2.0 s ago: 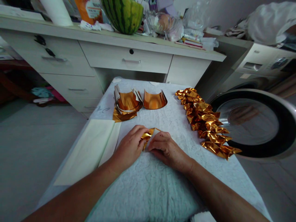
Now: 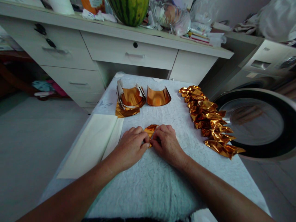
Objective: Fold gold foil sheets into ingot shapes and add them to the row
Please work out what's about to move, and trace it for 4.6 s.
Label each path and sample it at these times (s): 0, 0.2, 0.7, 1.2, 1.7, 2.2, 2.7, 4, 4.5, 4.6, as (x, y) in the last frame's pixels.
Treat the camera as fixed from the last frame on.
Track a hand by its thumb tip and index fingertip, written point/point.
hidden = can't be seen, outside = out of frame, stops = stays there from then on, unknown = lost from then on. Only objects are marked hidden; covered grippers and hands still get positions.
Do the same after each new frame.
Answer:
gold foil sheet with white backing: (150, 133) (150, 133) (150, 134) (150, 134) (151, 135) (151, 135) (152, 135) (151, 140) (156, 137) (156, 136)
left hand: (148, 143)/(148, 145) (148, 145)/(148, 145) (147, 142)/(148, 144) (149, 144)/(148, 144) (148, 144)/(151, 142) (147, 145)/(152, 141) (147, 145)/(152, 141) (148, 143)/(146, 135) (149, 138)/(150, 128) (150, 138)/(150, 130)
right hand: (153, 140)/(153, 142) (153, 139)/(153, 142) (153, 139)/(153, 142) (153, 140)/(154, 141) (155, 139)/(154, 141) (154, 142)/(155, 138) (162, 141)/(160, 128) (159, 134)/(158, 135) (162, 130)/(162, 133) (163, 130)/(162, 132)

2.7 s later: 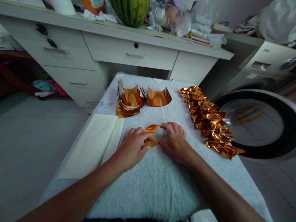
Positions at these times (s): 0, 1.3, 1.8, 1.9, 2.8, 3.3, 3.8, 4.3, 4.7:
left hand: (147, 146)/(153, 142) (148, 143)/(147, 135) (150, 139)/(150, 129) (150, 138)/(150, 130) (142, 131)/(147, 130) (143, 134)/(147, 134) (148, 138)/(153, 140) (149, 148)/(154, 144) (150, 148)/(154, 144)
right hand: (163, 141)/(160, 128) (159, 135)/(158, 136) (163, 131)/(163, 133) (163, 130)/(163, 132) (160, 139)/(157, 136) (159, 140)/(157, 141) (160, 156)/(156, 142) (162, 153)/(156, 142) (158, 153)/(154, 141)

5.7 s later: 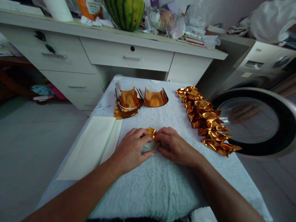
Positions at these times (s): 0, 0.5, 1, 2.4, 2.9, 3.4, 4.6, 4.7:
left hand: (152, 153)/(152, 142) (151, 145)/(151, 147) (151, 144)/(150, 147) (149, 142)/(150, 146) (150, 142)/(152, 143) (149, 144)/(152, 142) (146, 146)/(152, 142) (146, 147)/(152, 142)
right hand: (161, 149)/(155, 145) (156, 142)/(156, 143) (159, 142)/(156, 143) (159, 141)/(154, 141) (159, 142)/(154, 142) (159, 140)/(153, 141) (164, 144)/(153, 142) (165, 145)/(153, 142)

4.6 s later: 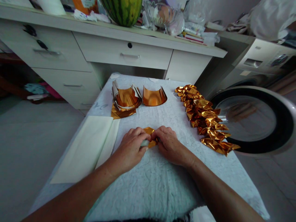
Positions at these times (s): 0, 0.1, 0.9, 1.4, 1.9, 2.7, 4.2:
left hand: (144, 147)/(151, 142) (145, 147)/(151, 142) (135, 149)/(148, 140) (139, 142)/(141, 141) (142, 142)/(144, 141) (144, 142)/(145, 147) (143, 140)/(142, 144)
right hand: (163, 144)/(152, 142) (163, 145)/(152, 141) (154, 146)/(151, 142) (155, 149)/(151, 145) (157, 142)/(153, 144) (161, 143)/(154, 143) (156, 140)/(156, 142)

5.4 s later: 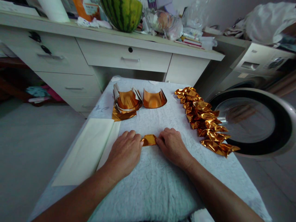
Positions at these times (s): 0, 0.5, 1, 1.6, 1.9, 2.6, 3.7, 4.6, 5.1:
left hand: (141, 142)/(139, 147) (141, 141)/(138, 146) (139, 142)/(138, 146) (134, 142)/(137, 146) (136, 142)/(137, 146) (138, 144)/(147, 142) (139, 147)/(146, 147) (143, 148)/(146, 145) (142, 142)/(146, 139)
right hand: (156, 138)/(159, 143) (156, 138)/(160, 143) (156, 139)/(160, 141) (147, 141)/(150, 143) (142, 143)/(149, 142) (149, 141)/(150, 137) (162, 140)/(160, 132) (158, 143)/(154, 138) (160, 140)/(156, 138)

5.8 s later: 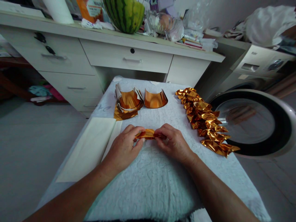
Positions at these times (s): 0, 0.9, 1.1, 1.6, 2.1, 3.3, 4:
gold foil sheet with white backing: (148, 134) (148, 132) (147, 132) (147, 134) (147, 137) (149, 141) (153, 137)
left hand: (142, 138)/(146, 132) (141, 134)/(146, 128) (140, 134)/(144, 126) (137, 134)/(143, 128) (138, 135)/(143, 129) (142, 138)/(148, 138) (146, 137)/(148, 136)
right hand: (157, 138)/(153, 137) (158, 137)/(152, 133) (158, 138)/(152, 134) (157, 136)/(153, 135) (157, 137)/(152, 137) (159, 141)/(156, 142) (165, 138)/(162, 136)

